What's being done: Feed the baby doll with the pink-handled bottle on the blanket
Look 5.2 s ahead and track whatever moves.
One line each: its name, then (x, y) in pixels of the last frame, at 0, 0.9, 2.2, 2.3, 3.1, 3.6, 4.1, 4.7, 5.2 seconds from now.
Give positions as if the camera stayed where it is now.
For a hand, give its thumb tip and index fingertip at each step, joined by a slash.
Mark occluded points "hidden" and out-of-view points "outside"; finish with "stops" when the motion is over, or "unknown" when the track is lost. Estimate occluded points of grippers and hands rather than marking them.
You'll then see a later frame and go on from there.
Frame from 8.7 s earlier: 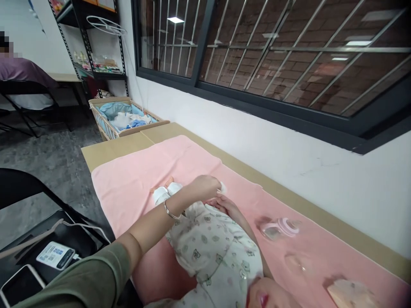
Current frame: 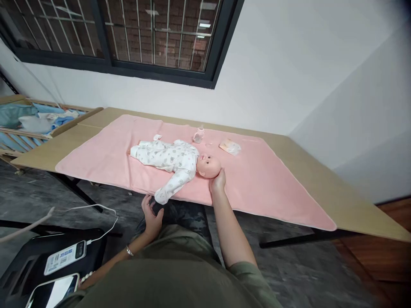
left hand: (163, 205)/(156, 196) (174, 211)/(172, 213) stops

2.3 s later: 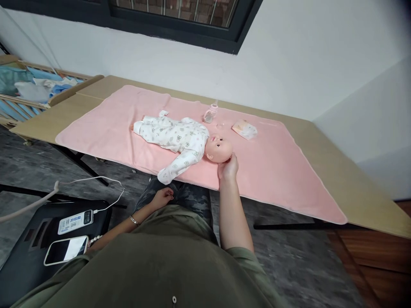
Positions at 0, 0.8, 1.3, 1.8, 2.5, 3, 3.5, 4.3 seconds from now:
left hand: (175, 193)/(173, 195) (175, 191)/(173, 194) (175, 191)/(173, 194) (175, 191)/(173, 194) (175, 191)/(173, 194) (175, 191)/(173, 194) (174, 189)/(172, 193) (146, 166)/(145, 172)

